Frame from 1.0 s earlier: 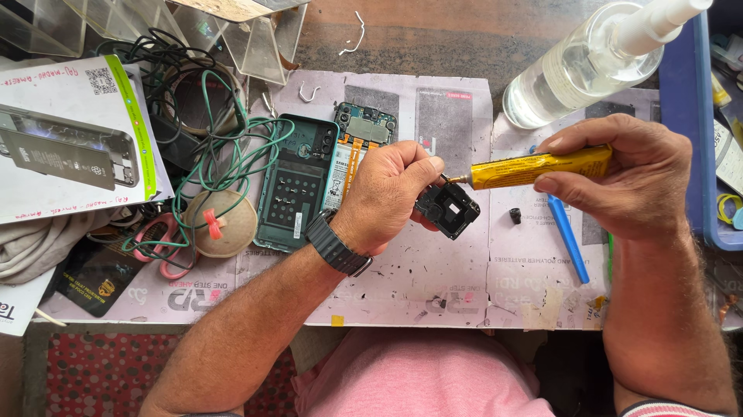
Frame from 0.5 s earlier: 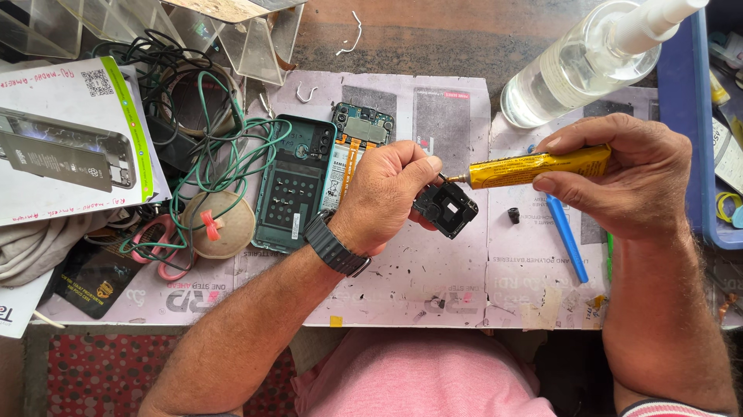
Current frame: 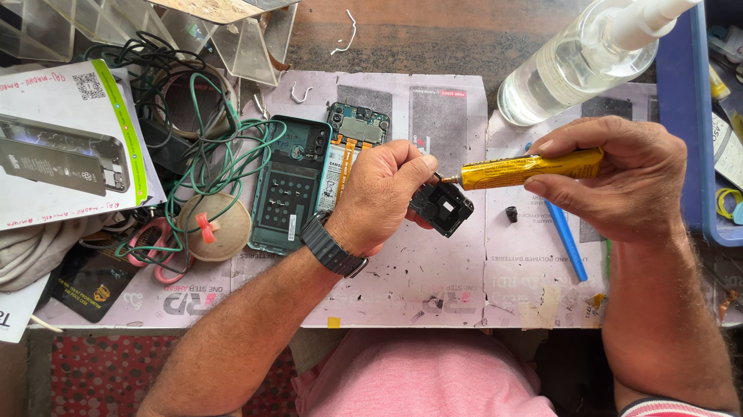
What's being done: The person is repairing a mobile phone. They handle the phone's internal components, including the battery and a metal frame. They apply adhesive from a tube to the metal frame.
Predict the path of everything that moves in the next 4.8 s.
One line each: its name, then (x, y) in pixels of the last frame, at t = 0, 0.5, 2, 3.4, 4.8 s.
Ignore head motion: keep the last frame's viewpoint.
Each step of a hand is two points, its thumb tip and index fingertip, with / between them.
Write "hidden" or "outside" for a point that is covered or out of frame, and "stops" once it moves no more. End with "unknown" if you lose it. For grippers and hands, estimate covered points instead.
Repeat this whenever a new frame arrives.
small black phone frame piece: (442, 206) (442, 205) (442, 206) (484, 159) (493, 172)
yellow adhesive tube: (526, 169) (525, 171) (529, 165) (603, 174) (510, 220)
left hand: (432, 160)/(434, 175) (432, 160)/(433, 175) (433, 161)/(432, 174) (461, 213)/(469, 190) (469, 230)/(476, 201)
right hand: (533, 179)/(548, 150) (533, 183)/(546, 154) (539, 175)/(551, 145) (619, 184)/(653, 128) (517, 178)/(503, 181)

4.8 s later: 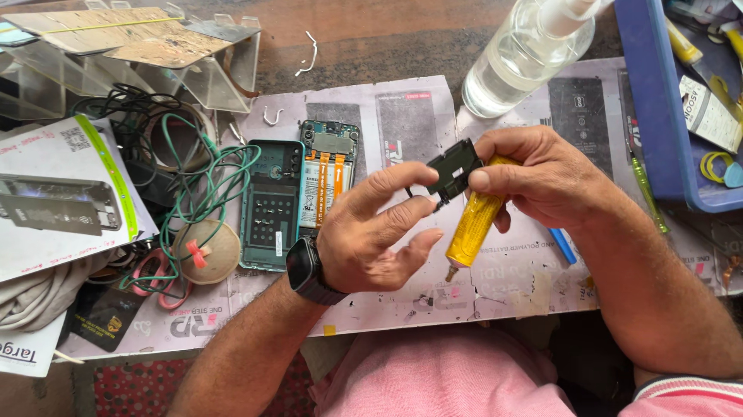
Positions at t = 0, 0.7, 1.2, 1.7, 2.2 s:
small black phone frame piece: (452, 173) (447, 190) (428, 175) (417, 169) (416, 169)
yellow adhesive tube: (479, 215) (478, 224) (530, 166) (503, 168) (492, 184)
left hand: (434, 231)/(432, 203) (421, 218)/(437, 208) (416, 208)/(424, 187) (414, 208)/(418, 179) (412, 206)/(417, 180)
right hand: (479, 175)/(469, 178) (472, 198)/(463, 196) (559, 151)/(556, 119) (512, 159)/(533, 124) (492, 191)/(518, 146)

